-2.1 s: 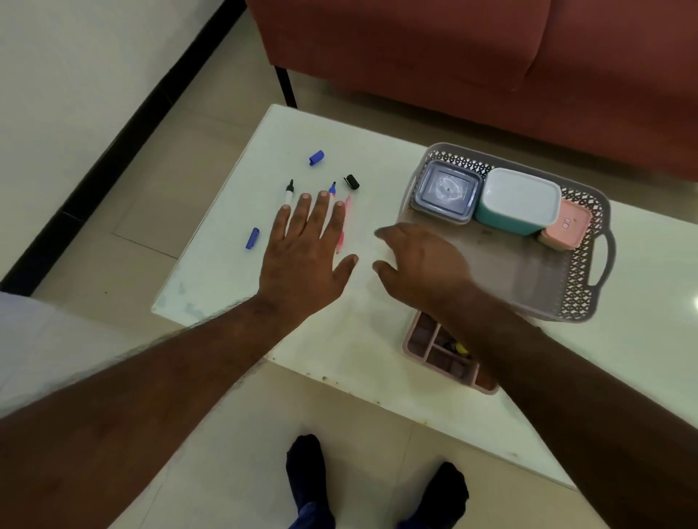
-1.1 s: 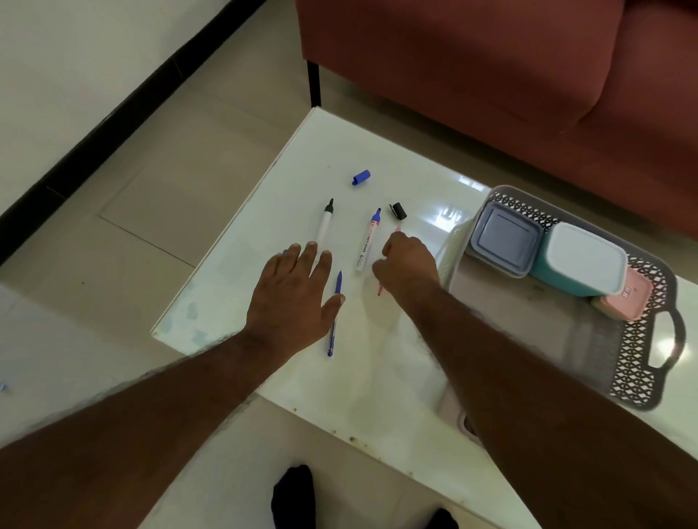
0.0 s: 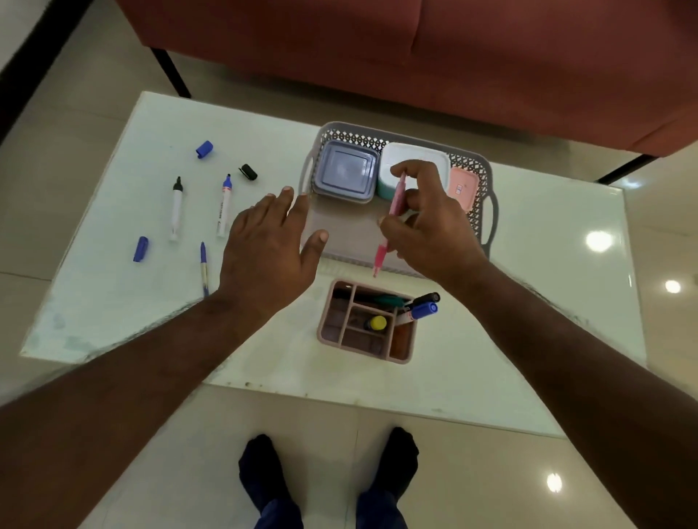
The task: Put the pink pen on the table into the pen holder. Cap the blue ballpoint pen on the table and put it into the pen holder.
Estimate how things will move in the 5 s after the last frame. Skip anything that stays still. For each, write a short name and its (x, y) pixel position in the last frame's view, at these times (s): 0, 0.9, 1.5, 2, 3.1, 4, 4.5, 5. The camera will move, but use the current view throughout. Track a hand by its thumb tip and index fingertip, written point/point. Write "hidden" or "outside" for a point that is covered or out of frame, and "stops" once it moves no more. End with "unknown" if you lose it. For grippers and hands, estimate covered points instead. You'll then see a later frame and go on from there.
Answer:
pink pen: (390, 220) (367, 289) (383, 299) (351, 295) stops
blue ballpoint pen: (204, 269) (204, 269) (204, 269) (204, 269) (204, 269) (204, 269) (204, 269) (215, 290)
green capped pen: (387, 300) hidden hidden (380, 292) (358, 269) (354, 278) stops
left hand: (320, 232)/(297, 198) (363, 289)/(357, 249) (364, 286)/(361, 247) (346, 272)/(337, 216) (324, 270)/(304, 212) (244, 254)/(214, 208) (153, 268)/(140, 239) (140, 263)/(140, 262)
right hand: (384, 217)/(395, 174) (365, 295)/(361, 277) (394, 314)/(382, 282) (372, 298)/(356, 289) (342, 279)/(341, 267) (268, 236)/(268, 204) (185, 285)/(181, 254) (206, 285)/(208, 282)

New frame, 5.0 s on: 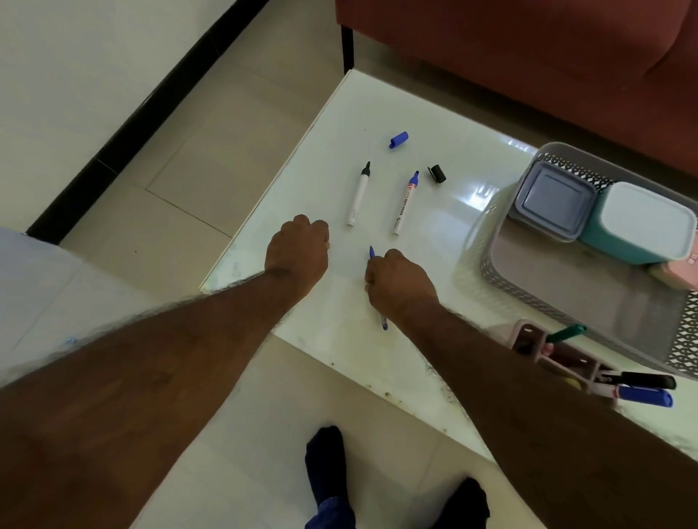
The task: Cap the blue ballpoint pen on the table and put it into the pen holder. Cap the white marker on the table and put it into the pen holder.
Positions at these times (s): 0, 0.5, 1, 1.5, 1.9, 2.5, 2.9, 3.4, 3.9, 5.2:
blue ballpoint pen: (377, 287) (404, 270) (474, 259) (521, 267) (580, 280) (611, 329) (587, 347) stops
slim blue pen cap: (334, 223) (347, 221) (436, 219) (498, 239) (586, 248) (635, 306) (601, 333) (598, 342) stops
white marker with blue tip: (406, 204) (406, 204) (406, 204) (406, 204) (406, 204) (406, 204) (406, 204) (406, 204) (406, 204) (335, 188)
left hand: (321, 240)/(318, 238) (347, 209)/(348, 210) (433, 204)/(435, 208) (504, 228)/(510, 224) (593, 225)/(598, 221) (612, 299)/(583, 237) (600, 299)/(575, 230) (507, 253)/(467, 204) (399, 230)/(379, 199) (330, 214)/(326, 197)
right hand: (374, 281)/(373, 277) (400, 269)/(404, 249) (479, 257)/(473, 246) (525, 263)/(534, 255) (592, 252)/(570, 252) (626, 320)/(637, 311) (599, 345)/(599, 331) (616, 271)/(611, 266) (443, 216)/(449, 200) (404, 156)/(385, 134)

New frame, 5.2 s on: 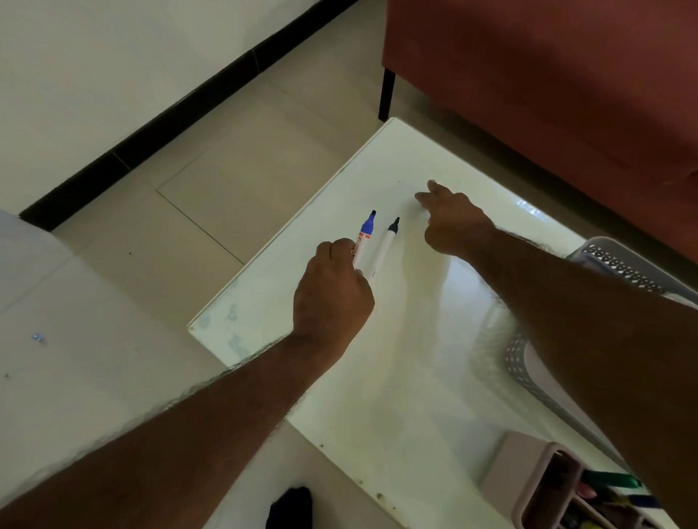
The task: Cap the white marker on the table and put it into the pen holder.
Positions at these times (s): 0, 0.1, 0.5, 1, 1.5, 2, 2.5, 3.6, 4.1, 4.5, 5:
white marker with blue tip: (361, 244) (360, 244) (375, 242) (439, 272) (505, 310) (559, 327) (608, 340) outside outside outside outside
blue marker cap: hidden hidden (448, 207) (520, 244) (574, 287) (619, 317) (674, 338) outside outside outside outside
left hand: (351, 273)/(350, 254) (350, 273)/(348, 255) (364, 271)/(363, 253) (426, 292)/(431, 266) (497, 329)/(505, 299) (566, 343)/(561, 321) (619, 358)/(606, 328) outside outside (583, 356)/(558, 288) (402, 285)/(395, 250)
right hand: (439, 220)/(421, 192) (437, 223)/(423, 203) (454, 216)/(443, 204) (508, 257)/(520, 241) (582, 302)/(582, 280) (649, 327)/(628, 303) outside/(688, 332) outside outside outside (478, 302)/(480, 262)

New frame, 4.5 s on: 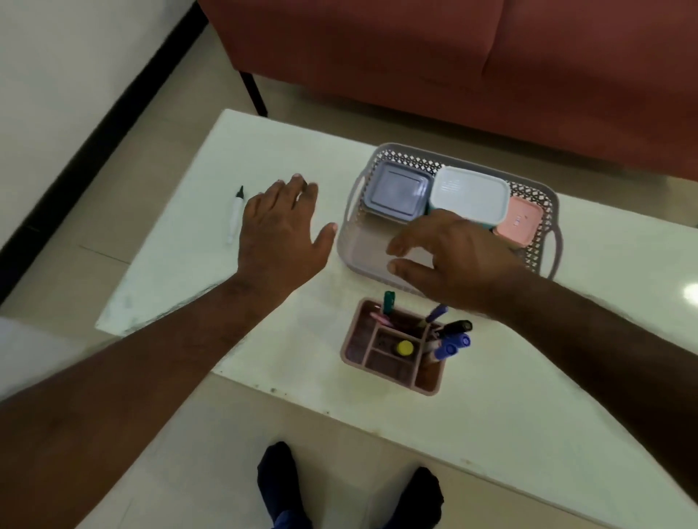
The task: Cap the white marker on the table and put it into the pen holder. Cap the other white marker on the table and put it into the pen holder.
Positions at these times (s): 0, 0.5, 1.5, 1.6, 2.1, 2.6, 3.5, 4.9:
white marker with black tip: (234, 217) (234, 217) (244, 220) (251, 218) (311, 223) (357, 226) (408, 218) hidden
black marker cap: (303, 186) (303, 186) (296, 192) (305, 184) (351, 186) (400, 190) (433, 205) (439, 373)
left hand: (330, 224)/(308, 186) (245, 232)/(235, 209) (238, 230)/(228, 216) (245, 229)/(238, 208) (304, 233)/(307, 212) (354, 239)/(354, 213) (403, 228)/(400, 213) (433, 265)/(411, 203)
right hand: (392, 262)/(389, 248) (289, 221)/(292, 193) (299, 187)/(295, 187) (308, 176)/(301, 173) (354, 181)/(356, 172) (409, 189)/(408, 178) (447, 193)/(442, 192) (440, 379)/(428, 348)

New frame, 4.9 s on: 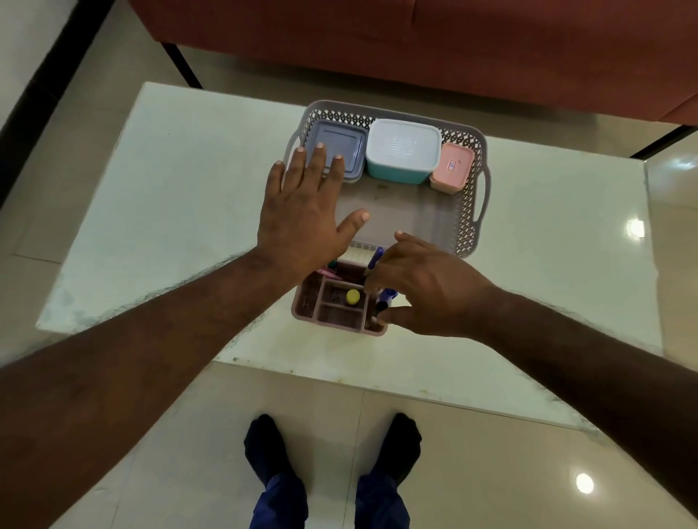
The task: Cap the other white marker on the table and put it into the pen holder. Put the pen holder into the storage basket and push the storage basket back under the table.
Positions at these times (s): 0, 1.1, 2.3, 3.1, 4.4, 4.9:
pink pen: (328, 274) (325, 272) (369, 151) (378, 172) (372, 174) (354, 185)
blue ballpoint pen: (373, 263) (369, 265) (416, 144) (422, 163) (415, 165) (398, 174)
slim blue pen cap: (376, 256) (375, 255) (423, 131) (428, 152) (421, 154) (404, 162)
white marker with blue tip: hidden (383, 299) (427, 180) (433, 197) (426, 197) (412, 209)
blue marker cap: (387, 296) (388, 291) (438, 162) (441, 186) (435, 183) (421, 193)
white marker with black tip: hidden (372, 307) (417, 186) (421, 214) (415, 207) (402, 218)
black marker cap: (381, 311) (371, 290) (420, 163) (424, 203) (418, 185) (403, 195)
pink pen holder: (342, 298) (343, 295) (387, 185) (393, 200) (388, 201) (373, 213)
gray storage basket: (387, 180) (387, 180) (387, 180) (387, 180) (384, 181) (363, 194)
green capped pen: (333, 265) (328, 254) (375, 130) (386, 154) (378, 155) (357, 165)
left hand: (364, 210)/(337, 153) (295, 288)/(307, 290) (345, 173)/(347, 183) (352, 191)/(356, 202) (289, 186)/(289, 183) (259, 200)/(264, 199)
right hand: (380, 315)/(367, 289) (389, 304)/(382, 297) (429, 198)/(420, 194) (435, 208)/(427, 206) (469, 228)/(469, 216) (462, 239)/(459, 222)

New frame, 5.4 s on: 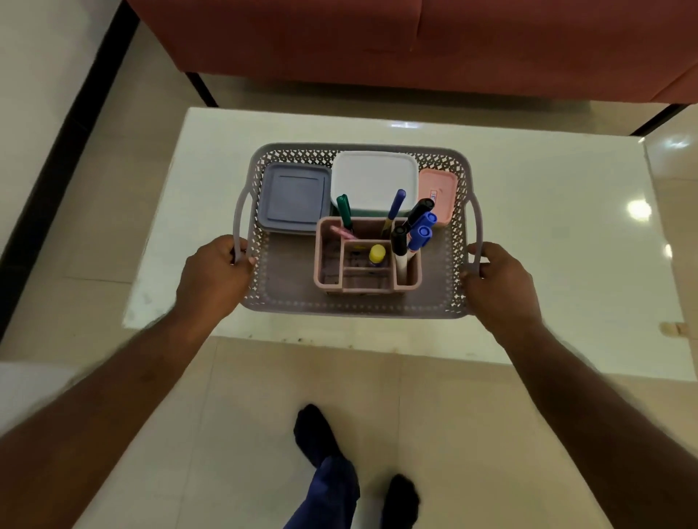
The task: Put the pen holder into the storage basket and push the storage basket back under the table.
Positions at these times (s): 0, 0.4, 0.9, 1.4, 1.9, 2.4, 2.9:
pink pen: (344, 232) (286, 335) (178, 486) (196, 445) (250, 355) hidden hidden
blue ballpoint pen: (392, 215) (337, 314) (228, 460) (229, 428) (275, 346) hidden hidden
slim blue pen cap: (397, 202) (342, 301) (233, 453) (231, 422) (278, 340) hidden hidden
white marker with blue tip: (411, 251) (359, 355) (242, 504) (240, 456) (286, 366) (307, 329) hidden
blue marker cap: (420, 237) (368, 341) (253, 502) (246, 450) (289, 358) (309, 323) hidden
white marker with black tip: (400, 263) (350, 367) (234, 518) (234, 466) (282, 372) (304, 332) hidden
black marker cap: (399, 241) (347, 343) (235, 501) (233, 450) (280, 360) (303, 322) hidden
pink pen holder: (368, 255) (313, 356) (199, 506) (211, 459) (263, 368) (288, 332) (290, 324)
gray storage basket: (359, 231) (301, 328) (196, 467) (206, 437) (260, 355) (285, 331) (286, 324)
green capped pen: (344, 210) (284, 313) (183, 470) (195, 432) (249, 345) hidden hidden
left hand: (247, 257)/(252, 251) (172, 380)/(184, 352) (66, 527)/(78, 499) (119, 476)/(130, 454) (199, 377)/(201, 361) (230, 345)/(234, 337) (239, 329)/(239, 319)
right hand: (472, 275)/(463, 251) (426, 373)/(416, 348) (305, 510)/(306, 477) (276, 466)/(283, 447) (312, 383)/(316, 366) (333, 342)/(339, 328) (337, 330)/(333, 325)

